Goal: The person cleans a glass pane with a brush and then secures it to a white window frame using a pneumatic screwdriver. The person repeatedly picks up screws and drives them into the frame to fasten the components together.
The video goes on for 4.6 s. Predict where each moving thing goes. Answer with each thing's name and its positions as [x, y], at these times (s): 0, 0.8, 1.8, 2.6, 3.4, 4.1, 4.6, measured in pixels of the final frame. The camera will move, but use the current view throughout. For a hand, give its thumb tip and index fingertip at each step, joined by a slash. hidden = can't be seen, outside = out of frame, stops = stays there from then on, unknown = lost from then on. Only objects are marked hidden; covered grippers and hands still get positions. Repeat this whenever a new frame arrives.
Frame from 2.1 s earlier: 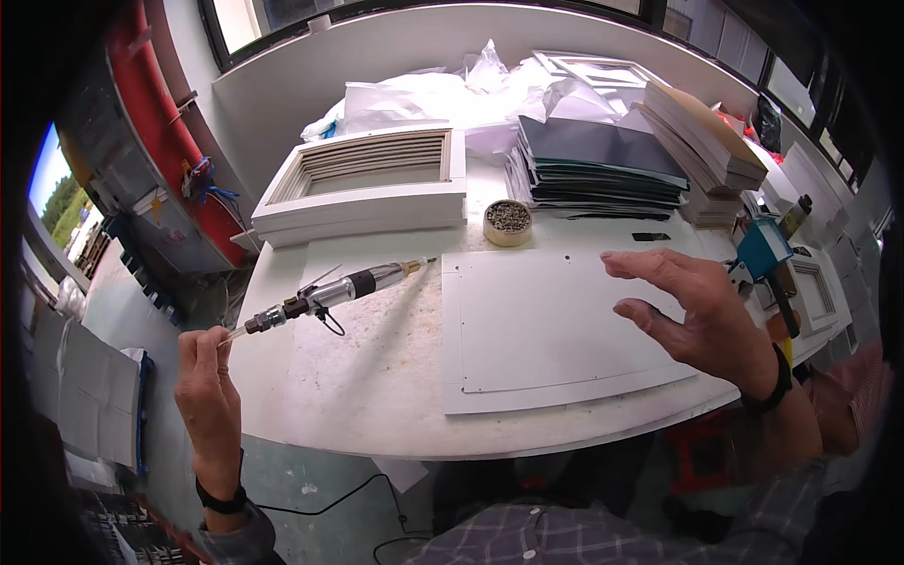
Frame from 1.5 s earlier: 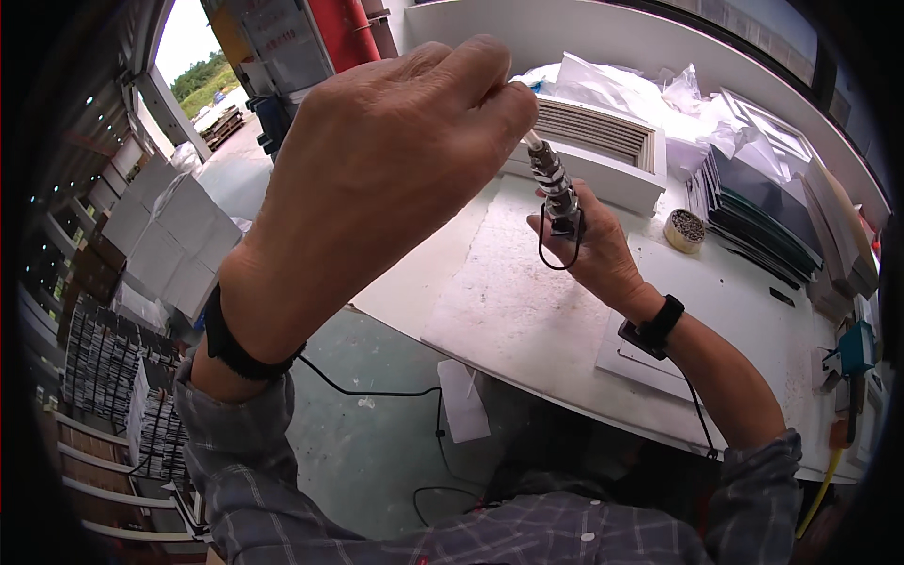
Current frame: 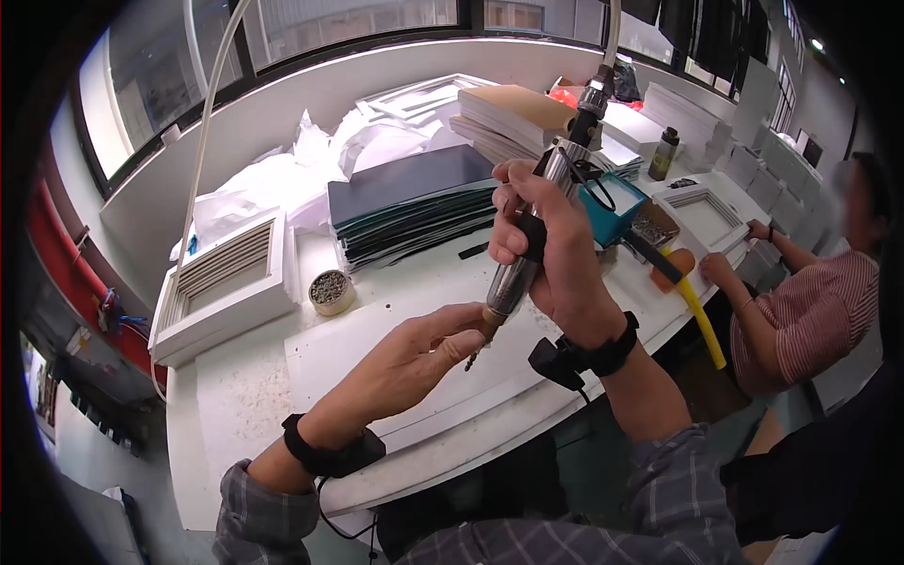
silver pneumatic screwdriver: [540, 215] [528, 210] [564, 208] [564, 212] [556, 211] [553, 226] [579, 244]
small metal screw: hidden hidden hidden hidden hidden [477, 407] [494, 398]
left hand: [478, 333]/[482, 317] [486, 320]/[477, 315] [330, 295]/[332, 283] [368, 319]/[369, 318] [404, 341]/[401, 335] [466, 406]/[457, 398] [486, 384]/[481, 384]
right hand: [523, 166]/[499, 172] [508, 185]/[486, 178] [565, 171]/[550, 156] [562, 179]/[548, 164] [541, 189]/[520, 176] [544, 201]/[518, 189] [558, 230]/[540, 216]

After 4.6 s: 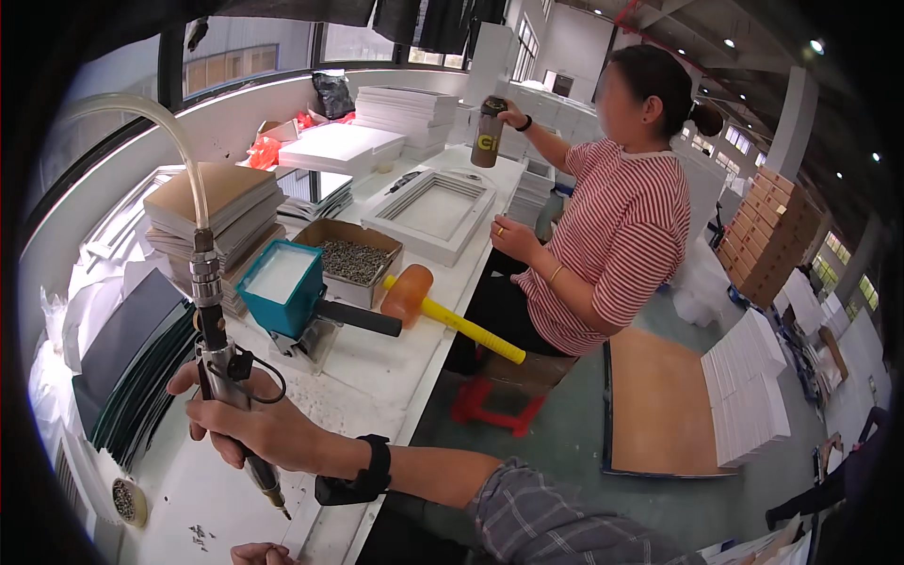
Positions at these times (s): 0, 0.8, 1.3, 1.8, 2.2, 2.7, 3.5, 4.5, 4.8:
silver pneumatic screwdriver: [230, 395] [247, 413] [243, 414] [232, 413] [225, 425] [232, 422] [231, 433] [189, 389] [185, 372]
small metal screw: [288, 560] [300, 536] [296, 533] [295, 526] [269, 513] [277, 504] hidden hidden hidden
left hand: [272, 550]/[271, 550] [284, 537]/[297, 535] [284, 535]/[298, 533] [286, 529]/[295, 525] [299, 520]/[292, 506] [302, 519]/[297, 503] [301, 525]/[284, 507] [194, 546]/[186, 538] [202, 546]/[195, 544]
right hand: [192, 405]/[177, 388] [216, 381]/[184, 351] [216, 379]/[182, 350] [202, 392]/[173, 357] [186, 441]/[168, 405] [197, 453]/[180, 426] [208, 475]/[213, 460] [158, 374]/[147, 352] [158, 351]/[147, 334]

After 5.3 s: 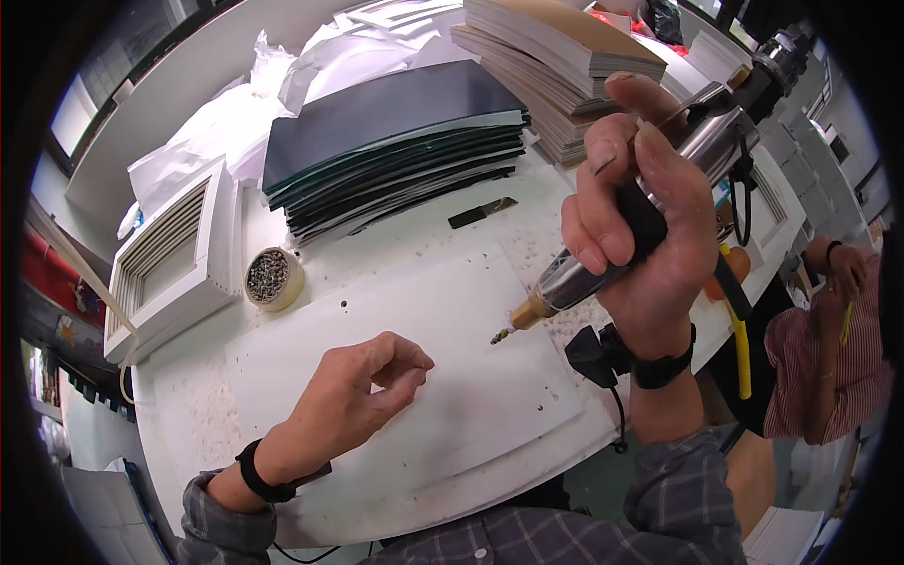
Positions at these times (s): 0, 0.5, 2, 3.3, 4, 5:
silver pneumatic screwdriver: [660, 201] [618, 222] [617, 232] [500, 137] [477, 144] [669, 276]
small metal screw: [428, 370] [449, 370] [453, 365] [467, 250] [466, 262] [462, 312]
left hand: [418, 379]/[412, 374] [435, 363]/[431, 360] [437, 361]/[441, 349] [449, 292]/[457, 258] [430, 311]/[446, 272] [337, 375]/[333, 368]
right hand: [656, 136]/[597, 74] [638, 166]/[588, 109] [646, 174]/[594, 109] [444, 128]/[438, 126] [424, 148]/[427, 154] [668, 222]/[605, 155]

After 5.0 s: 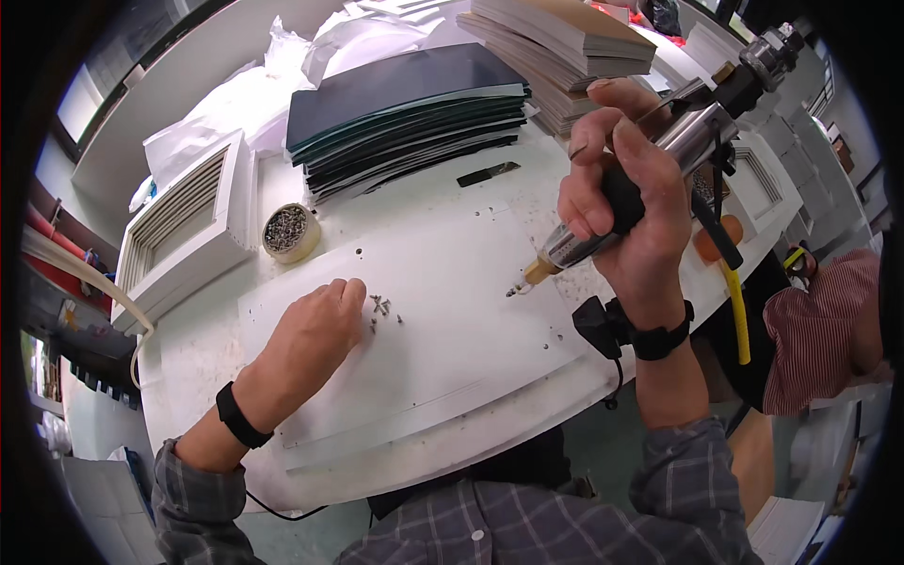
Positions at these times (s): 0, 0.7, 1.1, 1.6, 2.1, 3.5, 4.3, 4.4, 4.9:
silver pneumatic screwdriver: [647, 178] [426, 384] [305, 441] [279, 458] [198, 449] [179, 416] [536, 223] [550, 217] [542, 209]
small metal screw: hidden [307, 439] [331, 454] [332, 450] [280, 461] [295, 445] stops
left hand: [347, 322]/[344, 312] [285, 450]/[286, 442] [296, 467]/[318, 464] [299, 466]/[322, 467] [292, 456]/[291, 450] [297, 458]/[286, 437] [364, 335]/[353, 314] [374, 329]/[364, 315] [346, 323]/[341, 321]
right hand: [637, 128]/[587, 92] [439, 325]/[373, 259] [281, 391]/[229, 337] [261, 415]/[202, 374] [156, 426]/[145, 377] [148, 441]/[142, 410] [488, 168]/[455, 117] [508, 163]/[475, 118] [518, 147]/[485, 106]

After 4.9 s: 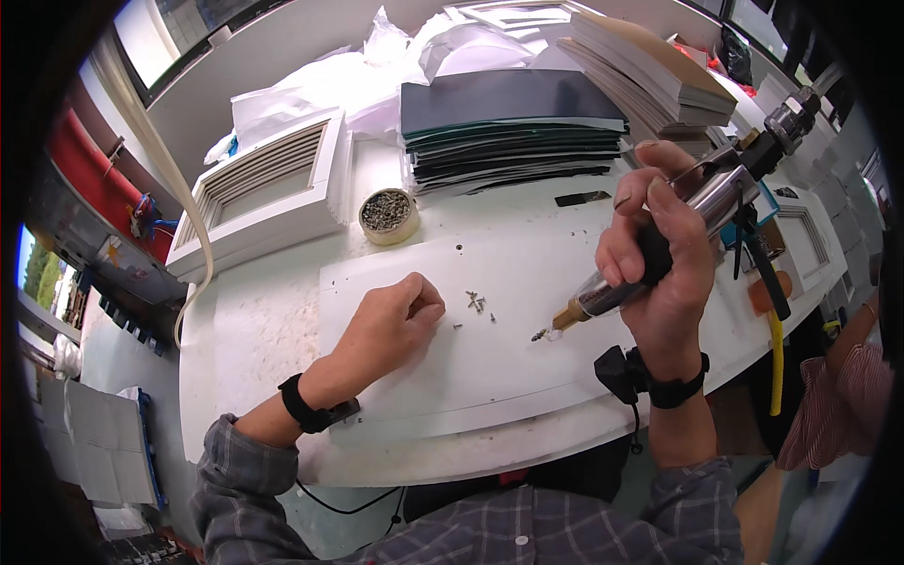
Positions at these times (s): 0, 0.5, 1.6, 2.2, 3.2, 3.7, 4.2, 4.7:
silver pneumatic screwdriver: [672, 237] [549, 232] [399, 190] [300, 182] [294, 201] [500, 166] [716, 293] [698, 331]
small metal screw: hidden [436, 339] [421, 320] [361, 276] [348, 283] stops
left hand: [439, 312]/[432, 309] [399, 336]/[408, 329] [379, 329]/[387, 325] [337, 291]/[351, 277] [340, 318]/[341, 282] [436, 346]/[435, 324] [436, 332]/[447, 318] [480, 401]/[472, 395]
right hand: [667, 186]/[636, 145] [562, 168]/[525, 112] [352, 135]/[354, 102] [256, 178]/[259, 168] [258, 216]/[271, 214] [435, 121]/[426, 91] [711, 246]/[684, 194] [712, 295]/[686, 243]

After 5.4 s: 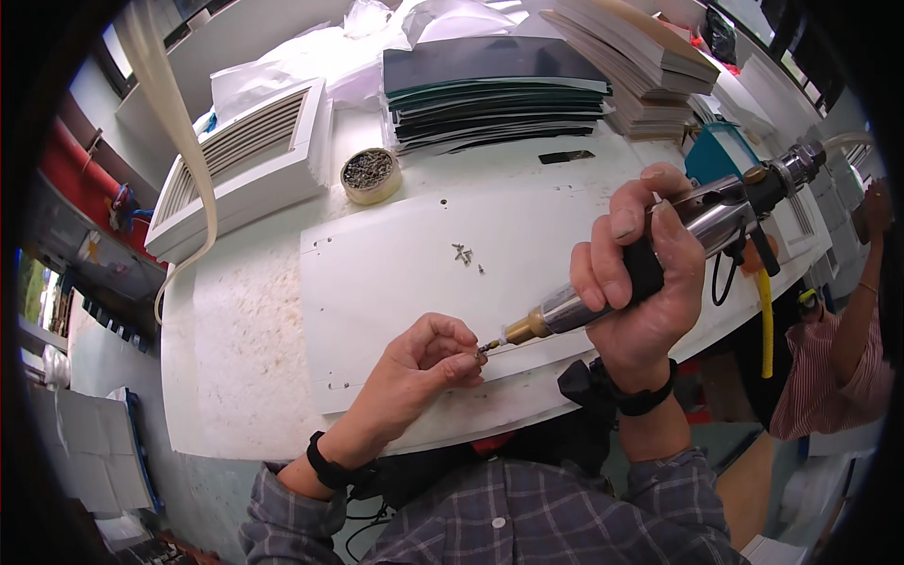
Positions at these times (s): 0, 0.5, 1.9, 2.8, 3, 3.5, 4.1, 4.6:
silver pneumatic screwdriver: [664, 251] [661, 253] [567, 257] [564, 211] [583, 211] [602, 224] [657, 182] [630, 134]
left hand: [471, 354]/[469, 341] [470, 353]/[468, 338] [470, 358]/[479, 339] [466, 348]/[473, 308] [494, 355]/[497, 328] [505, 345]/[500, 319] [446, 250]/[446, 245] [437, 249]/[435, 242]
right hand: [673, 212]/[646, 165] [675, 213]/[649, 167] [486, 254]/[489, 216] [498, 204]/[495, 206] [559, 171]/[520, 178] [590, 183]/[552, 159] [655, 139]/[625, 106] [627, 89]/[595, 66]

